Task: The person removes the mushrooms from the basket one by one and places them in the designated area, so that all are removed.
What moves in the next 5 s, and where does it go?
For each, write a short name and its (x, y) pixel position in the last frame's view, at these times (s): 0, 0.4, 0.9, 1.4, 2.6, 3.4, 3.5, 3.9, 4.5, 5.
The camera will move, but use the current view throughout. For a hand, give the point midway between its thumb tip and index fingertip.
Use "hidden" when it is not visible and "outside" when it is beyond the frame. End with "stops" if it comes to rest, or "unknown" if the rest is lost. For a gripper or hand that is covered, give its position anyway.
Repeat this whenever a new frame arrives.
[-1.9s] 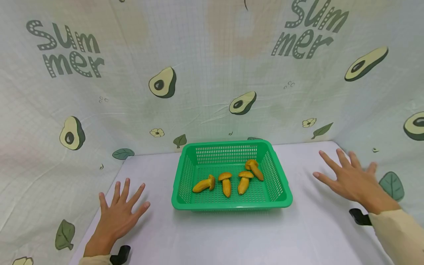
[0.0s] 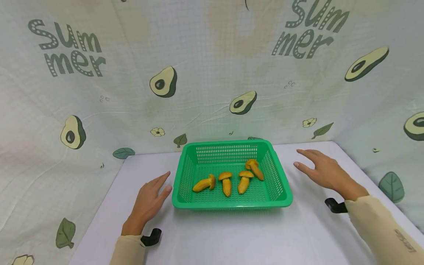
yellow-orange mushroom: (255, 169) (255, 169) (255, 169) (255, 169) (255, 169) (254, 170) (254, 170) (253, 169) (252, 168) (247, 161)
left hand: (169, 182) (173, 177) (175, 173) (177, 175) stops
right hand: (300, 159) (295, 155) (283, 148) (271, 145) (248, 158) (250, 163) (250, 163) (249, 164) (249, 164) (247, 156)

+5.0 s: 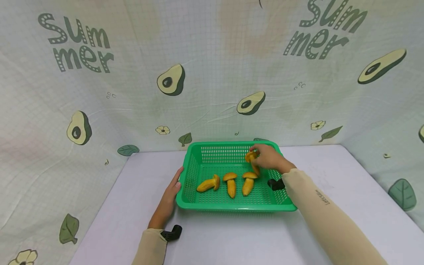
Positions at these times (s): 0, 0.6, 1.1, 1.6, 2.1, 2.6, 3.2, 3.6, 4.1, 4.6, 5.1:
yellow-orange mushroom: (254, 163) (251, 159) (257, 156) (266, 155) (273, 156) (288, 153) (298, 155) (304, 158) (307, 160) (308, 163) (309, 165)
right hand: (254, 157) (253, 153) (258, 149) (268, 149) (276, 148) (294, 145) (306, 147) (311, 150) (313, 153) (313, 156) (315, 157)

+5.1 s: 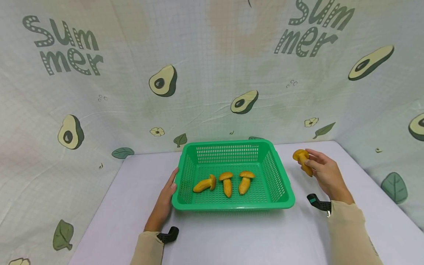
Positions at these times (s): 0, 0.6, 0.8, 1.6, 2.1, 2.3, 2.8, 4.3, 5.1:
right hand: (309, 154) (309, 159) (308, 160) (306, 165) (306, 164) (306, 164) (305, 165) (308, 165) (313, 164)

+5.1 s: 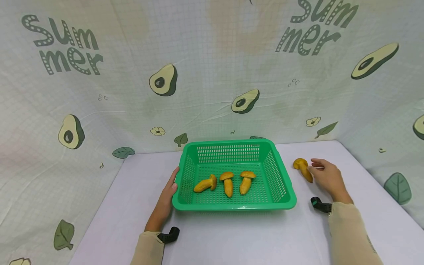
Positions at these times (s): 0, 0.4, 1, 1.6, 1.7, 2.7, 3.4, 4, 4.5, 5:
right hand: (315, 164) (317, 162) (312, 157) (302, 155) (301, 155) (288, 149) (275, 148) (263, 149) (254, 151) (248, 156)

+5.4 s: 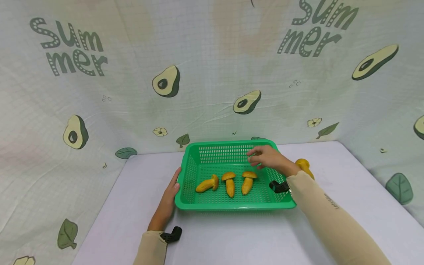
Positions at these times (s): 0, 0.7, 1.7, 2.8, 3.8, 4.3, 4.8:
yellow-orange mushroom: (248, 183) (248, 183) (247, 183) (245, 174) (245, 171) (246, 167) (246, 165)
right hand: (249, 159) (249, 167) (251, 175) (248, 166) (247, 163) (248, 160) (248, 156)

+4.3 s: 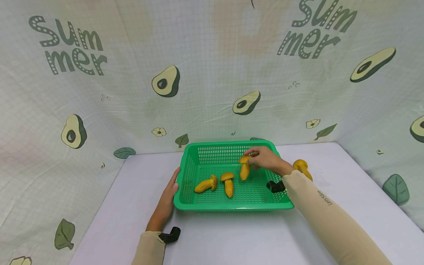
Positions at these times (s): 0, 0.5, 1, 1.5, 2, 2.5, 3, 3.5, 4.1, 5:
yellow-orange mushroom: (245, 168) (245, 165) (246, 163) (250, 160) (256, 158) (259, 158) (270, 158) (283, 162) (292, 165) (302, 167)
right hand: (247, 161) (247, 157) (248, 154) (252, 151) (258, 149) (262, 149) (274, 147) (288, 151) (299, 153) (309, 156)

